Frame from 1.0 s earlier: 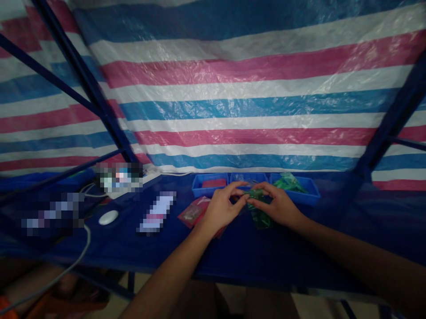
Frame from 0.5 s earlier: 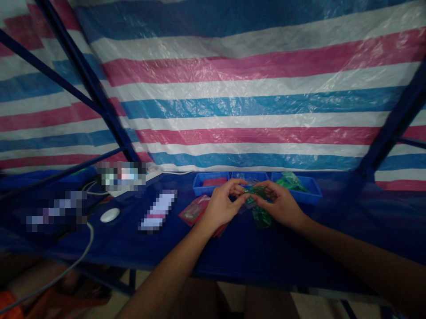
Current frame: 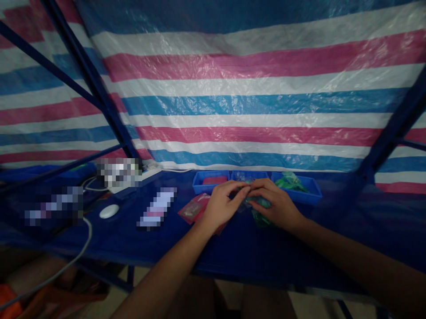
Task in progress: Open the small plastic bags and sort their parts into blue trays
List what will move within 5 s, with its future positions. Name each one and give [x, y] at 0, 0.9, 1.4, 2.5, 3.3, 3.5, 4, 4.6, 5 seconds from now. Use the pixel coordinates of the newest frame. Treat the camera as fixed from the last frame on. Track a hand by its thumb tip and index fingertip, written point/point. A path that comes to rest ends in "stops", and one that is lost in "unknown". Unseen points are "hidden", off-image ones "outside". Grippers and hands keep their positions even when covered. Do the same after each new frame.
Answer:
green plastic parts: [258, 200] [246, 183] [250, 188] [277, 178] [284, 182] [284, 182] hidden hidden hidden
left hand: [248, 191]/[252, 188] [249, 192]/[251, 186] [249, 193]/[246, 175] [256, 206]/[252, 194] [249, 209]/[253, 208] [247, 207]/[250, 208] [249, 194]/[252, 192] [251, 195]/[249, 186] [250, 194]/[249, 186]
right hand: [252, 202]/[248, 198] [251, 202]/[250, 198] [255, 191]/[252, 188] [268, 179]/[262, 167] [283, 175]/[289, 186] [288, 169]/[288, 177] [254, 201]/[251, 190] [255, 193]/[256, 190] [256, 195]/[255, 187]

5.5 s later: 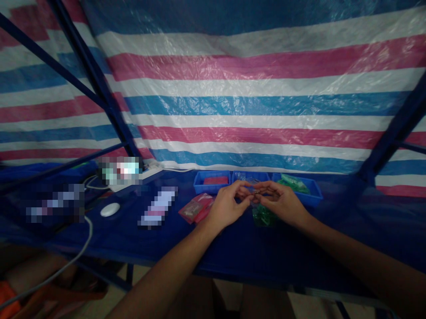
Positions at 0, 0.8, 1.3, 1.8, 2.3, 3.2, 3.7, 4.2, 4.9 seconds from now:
left hand: [252, 198]/[254, 186] [255, 202]/[256, 186] [251, 197]/[252, 192] [250, 198]/[252, 185] [251, 197]/[251, 185] [250, 193]/[251, 179] [251, 196]/[251, 177] [256, 208]/[254, 199] [244, 204]/[253, 199]
right hand: [256, 198]/[254, 189] [255, 199]/[255, 191] [255, 199]/[254, 192] [257, 195]/[257, 188] [256, 196]/[255, 189] [255, 200]/[251, 192] [256, 194]/[254, 195] [287, 169]/[279, 157] [262, 192]/[255, 182]

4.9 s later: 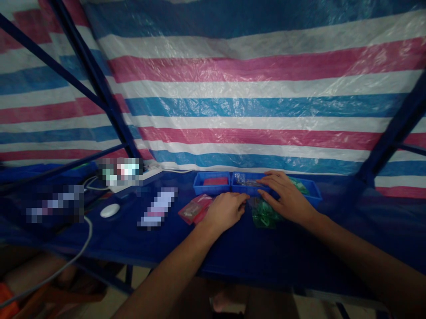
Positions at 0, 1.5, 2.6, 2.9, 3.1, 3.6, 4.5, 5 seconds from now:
left hand: [244, 206]/[252, 200] [252, 204]/[256, 185] [251, 198]/[256, 192] [250, 195]/[253, 188] [249, 198]/[251, 183] [251, 201]/[251, 195] [250, 211]/[260, 208] [247, 196]/[251, 192]
right hand: [261, 193]/[254, 183] [256, 201]/[253, 193] [256, 197]/[257, 196] [253, 202]/[250, 196] [254, 200]/[250, 197] [264, 189]/[257, 174] [261, 193]/[258, 192] [257, 198]/[253, 190]

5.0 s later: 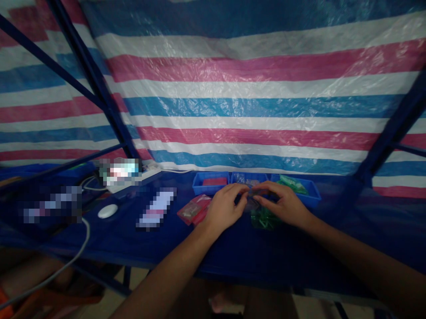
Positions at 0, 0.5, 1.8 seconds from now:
left hand: [247, 196]/[251, 192] [251, 197]/[252, 188] [252, 203]/[254, 188]

